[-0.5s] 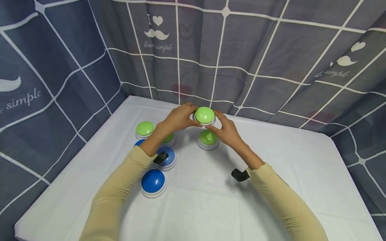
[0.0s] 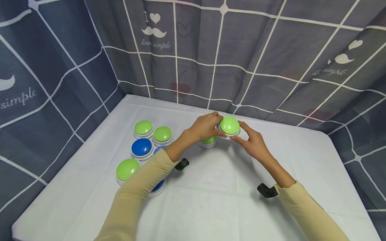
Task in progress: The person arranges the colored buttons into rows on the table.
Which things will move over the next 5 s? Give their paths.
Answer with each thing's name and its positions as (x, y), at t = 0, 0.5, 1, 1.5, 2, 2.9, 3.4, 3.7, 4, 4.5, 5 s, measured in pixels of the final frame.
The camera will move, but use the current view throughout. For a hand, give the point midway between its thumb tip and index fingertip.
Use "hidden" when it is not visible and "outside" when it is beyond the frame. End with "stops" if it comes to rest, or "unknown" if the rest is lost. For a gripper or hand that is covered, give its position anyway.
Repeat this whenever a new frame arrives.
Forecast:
green button with white base: (229, 127) (232, 139) (230, 142) stops
light blue button with white base: (160, 153) (160, 153) (160, 153) (160, 153) (160, 153) (160, 153) (163, 159) (163, 159) (163, 159) (179, 151) (220, 143)
left hand: (224, 130) (226, 144) (224, 146) (223, 145) (221, 142) (161, 154) (155, 160) (156, 161) (157, 161) (175, 152) (218, 142)
right hand: (233, 130) (236, 142) (234, 145) (235, 144) (234, 141) (179, 154) (166, 160) (164, 160) (163, 160) (182, 152) (225, 144)

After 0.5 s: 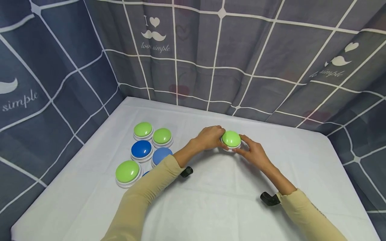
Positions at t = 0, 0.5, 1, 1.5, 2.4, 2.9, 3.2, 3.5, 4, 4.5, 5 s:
light blue button with white base: (162, 157) (162, 157) (162, 157) (162, 157) (162, 157) (162, 160) (163, 160) (162, 160) (178, 152) (219, 144) (248, 147)
left hand: (225, 145) (223, 147) (222, 146) (220, 143) (160, 155) (155, 162) (156, 163) (156, 162) (175, 153) (217, 144) (247, 146)
right hand: (235, 143) (233, 146) (234, 145) (233, 142) (178, 155) (166, 161) (164, 161) (163, 161) (182, 154) (224, 145) (254, 149)

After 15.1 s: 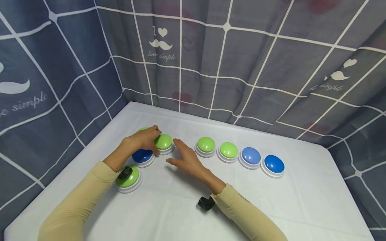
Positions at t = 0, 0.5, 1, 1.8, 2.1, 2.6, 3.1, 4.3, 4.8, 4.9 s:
green button with white base: (163, 143) (164, 143) (168, 142) (199, 151) (205, 162) (205, 165) stops
left hand: (158, 144) (157, 147) (162, 146) (195, 155) (201, 166) (200, 171) (200, 171) (136, 171) (124, 181) (124, 181)
right hand: (168, 150) (166, 147) (171, 144) (202, 155) (208, 166) (208, 170) (208, 169) (165, 168) (145, 180) (144, 181)

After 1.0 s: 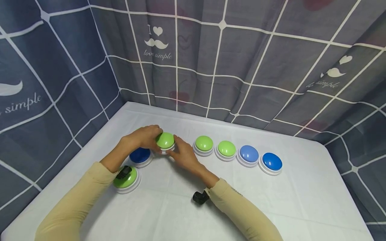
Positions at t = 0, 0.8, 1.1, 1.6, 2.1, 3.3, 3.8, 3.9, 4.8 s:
green button with white base: (165, 142) (196, 150) (202, 161) (203, 164) stops
left hand: (159, 146) (192, 154) (199, 165) (197, 170) (198, 170) (133, 172) (121, 182) stops
right hand: (168, 144) (200, 154) (206, 165) (206, 169) (206, 168) (162, 168) (143, 181) (142, 181) (134, 185)

